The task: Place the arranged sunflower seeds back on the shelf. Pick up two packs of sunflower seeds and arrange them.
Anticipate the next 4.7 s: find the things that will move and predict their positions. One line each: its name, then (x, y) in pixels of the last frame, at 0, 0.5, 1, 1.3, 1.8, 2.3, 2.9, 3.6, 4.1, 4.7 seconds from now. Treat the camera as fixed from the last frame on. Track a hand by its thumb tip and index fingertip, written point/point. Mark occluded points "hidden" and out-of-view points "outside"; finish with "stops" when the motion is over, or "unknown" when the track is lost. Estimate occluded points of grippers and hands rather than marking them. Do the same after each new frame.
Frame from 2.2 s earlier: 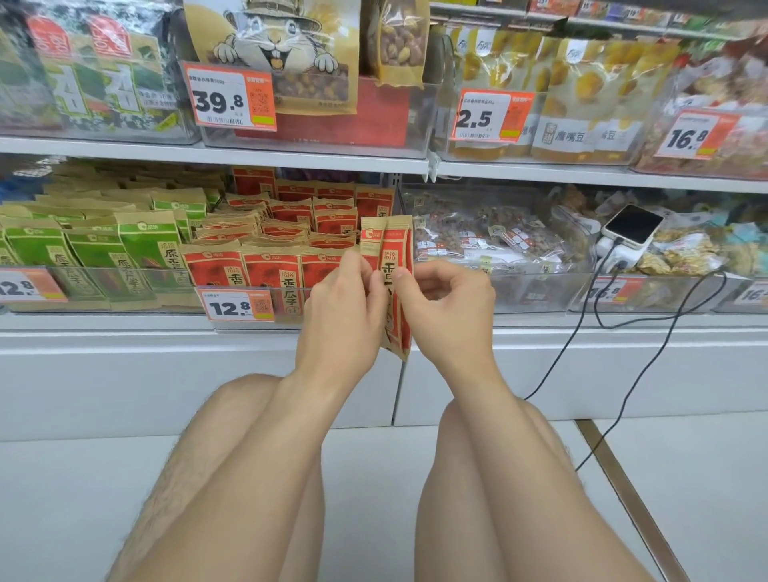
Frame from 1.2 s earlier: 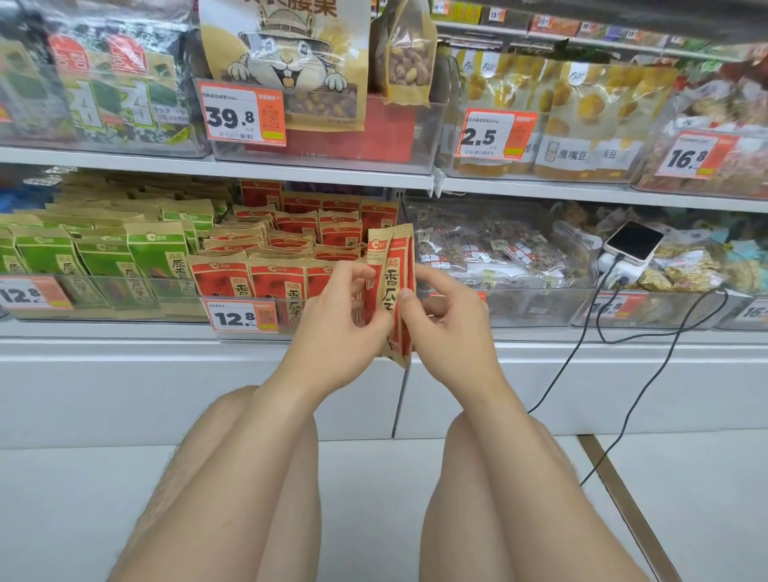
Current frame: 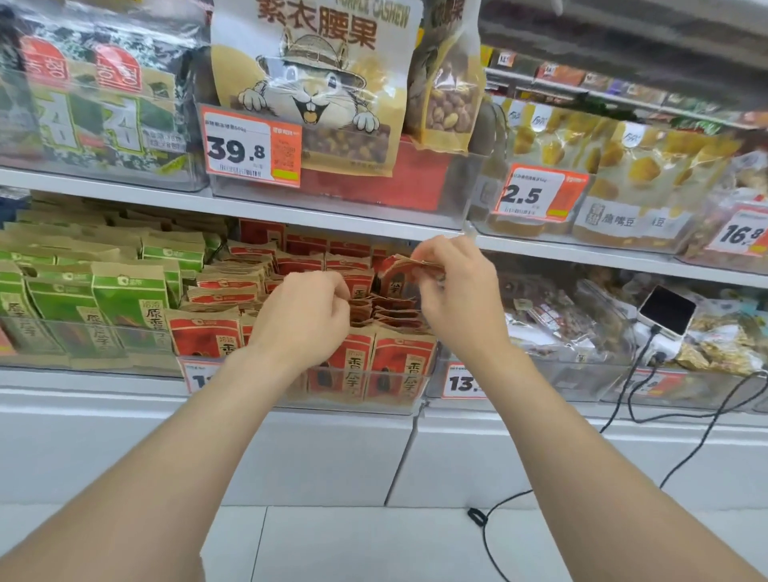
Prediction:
red and tan sunflower seed packs: (402, 276) (382, 292) (385, 289) hidden hidden hidden hidden hidden hidden hidden
red and tan sunflower seed packs: (389, 262) (389, 262) (389, 262) (389, 262) (386, 261) (386, 269) (405, 254) (378, 368) (387, 406) (370, 395)
left hand: (333, 292)/(349, 292) (346, 295)/(346, 318) (349, 290)/(345, 317) (345, 293)/(344, 319) (347, 293)/(345, 319) (397, 324)/(348, 326) (348, 317)/(352, 304) (353, 302)/(347, 294) (414, 311)/(409, 343) (373, 300)/(385, 328)
right hand: (426, 273)/(418, 260) (393, 300)/(389, 295) (396, 294)/(383, 270) (407, 283)/(386, 269) (401, 267)/(397, 275) (401, 275)/(398, 284) (444, 254)/(433, 255) (446, 321)/(427, 305) (411, 320)/(398, 338) (394, 351)/(393, 378)

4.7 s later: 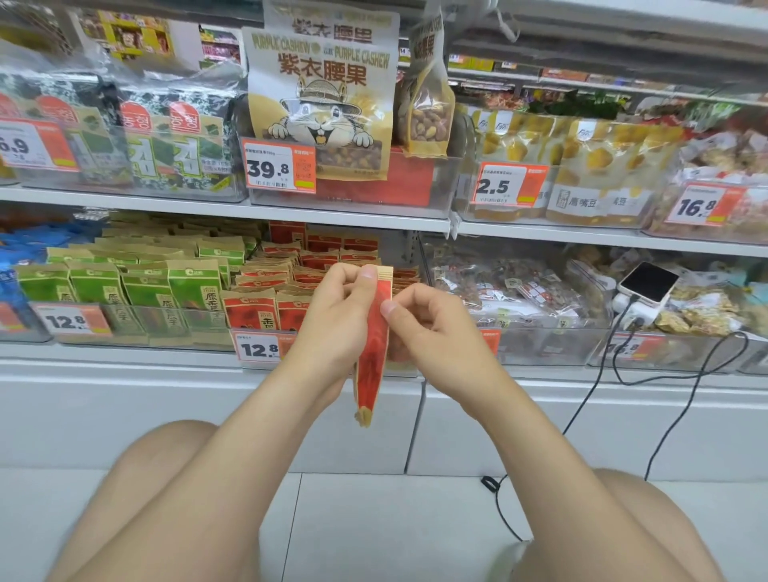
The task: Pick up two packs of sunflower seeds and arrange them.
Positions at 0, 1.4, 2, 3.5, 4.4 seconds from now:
red and tan sunflower seed packs: (373, 344) (369, 321) (394, 295) (392, 339) (387, 359)
left hand: (368, 266)/(379, 287) (393, 313)/(361, 338) (384, 308)/(389, 341) (357, 290)/(392, 305) (375, 312)/(383, 311)
right hand: (385, 302)/(385, 322) (395, 337)/(392, 359) (401, 319)/(408, 345) (420, 317)/(402, 320) (388, 319)/(385, 327)

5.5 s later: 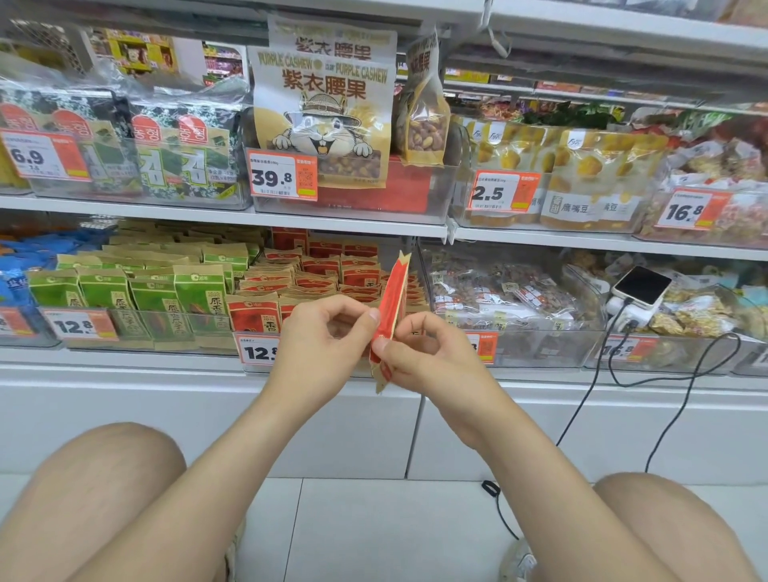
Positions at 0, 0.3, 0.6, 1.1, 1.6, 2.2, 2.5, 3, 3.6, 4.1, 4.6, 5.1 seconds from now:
red and tan sunflower seed packs: (389, 320) (404, 302) (397, 304) (389, 311) (399, 321) (374, 374) (377, 362) (393, 335) (388, 325) (378, 318) stops
left hand: (373, 315)/(380, 324) (378, 317)/(373, 348) (373, 304)/(376, 339) (375, 303)/(374, 330) (366, 324)/(387, 328) (360, 302)/(381, 339) (353, 292)/(380, 331) (368, 299)/(386, 345) (365, 298)/(387, 336) (364, 299)/(379, 333) (360, 301)/(372, 333) (356, 306)/(336, 301)
right hand: (377, 344)/(397, 343) (387, 323)/(390, 348) (392, 326)/(393, 338) (371, 349)/(386, 360) (416, 321)/(411, 316) (403, 319)/(395, 343) (395, 319)/(383, 339) (405, 318)/(396, 334) (389, 366)/(391, 367) (387, 375)/(378, 347) (372, 387)/(372, 346) (393, 370)/(395, 318)

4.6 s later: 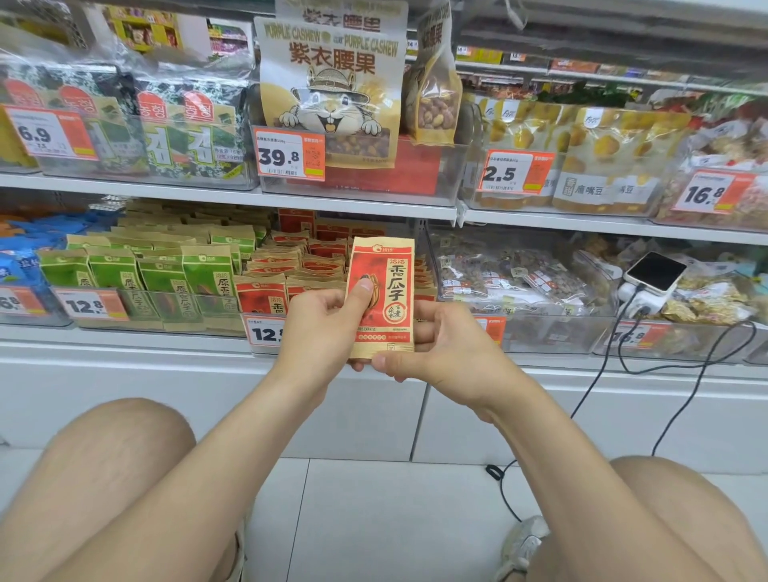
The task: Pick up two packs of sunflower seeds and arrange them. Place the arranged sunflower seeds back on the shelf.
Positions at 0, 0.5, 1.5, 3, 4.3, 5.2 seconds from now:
red and tan sunflower seed packs: (380, 300) (384, 297) (386, 320) (387, 326) (399, 231) (398, 246)
left hand: (368, 281)/(380, 313) (364, 286)/(344, 281) (395, 314)/(417, 332) (367, 288)/(385, 299) (358, 289)/(369, 282) (365, 290)/(368, 281)
right hand: (380, 366)/(380, 326) (401, 350)/(403, 298) (391, 305)/(399, 320) (399, 323)/(399, 323) (421, 235)/(418, 234) (419, 251)/(419, 243)

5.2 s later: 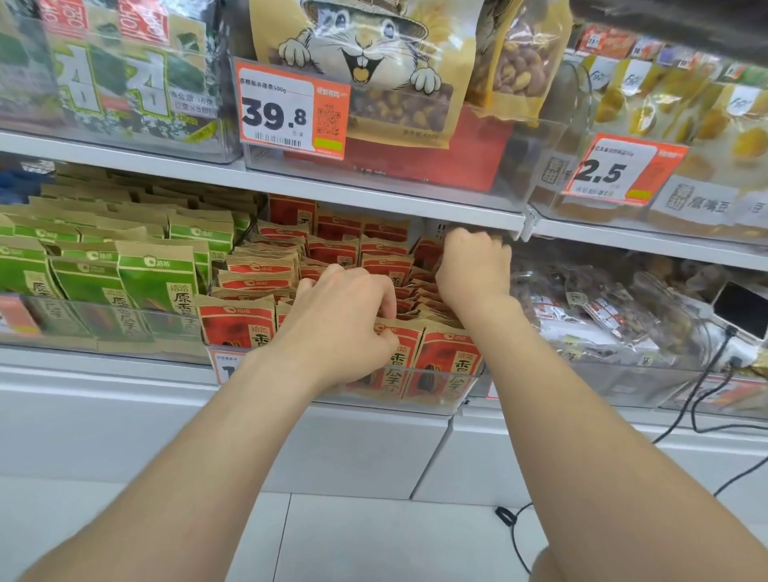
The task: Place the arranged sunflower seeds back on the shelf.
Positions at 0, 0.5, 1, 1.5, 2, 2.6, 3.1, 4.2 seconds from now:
left hand: (392, 326)/(396, 312) (375, 331)/(385, 273) (367, 296)/(348, 275) (324, 304)/(319, 274) (346, 295)/(283, 249) (297, 320)/(272, 283) (299, 338)/(266, 250) (241, 324)/(236, 298)
right hand: (460, 266)/(458, 254) (416, 290)/(433, 317) (409, 246)/(422, 231) (409, 248)/(413, 276) (357, 266)/(380, 233) (310, 277)/(323, 246) (313, 243)/(329, 218) (242, 261)/(268, 250)

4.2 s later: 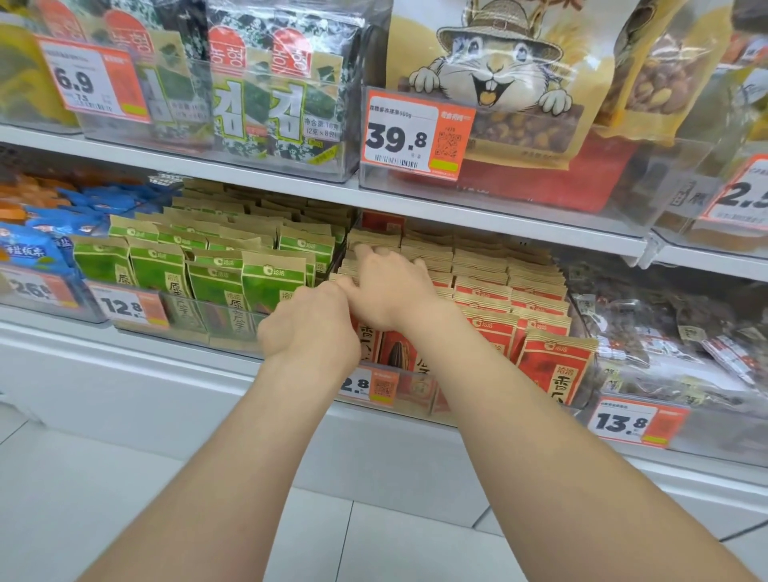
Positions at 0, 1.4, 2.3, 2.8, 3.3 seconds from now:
left hand: (341, 333)/(339, 309) (401, 331)/(449, 278) (343, 344)/(370, 344) (353, 346)/(374, 343) (437, 342)/(418, 315)
right hand: (344, 273)/(364, 264) (480, 326)/(477, 284) (538, 383)/(509, 377) (476, 362)/(481, 351) (485, 324)/(493, 275)

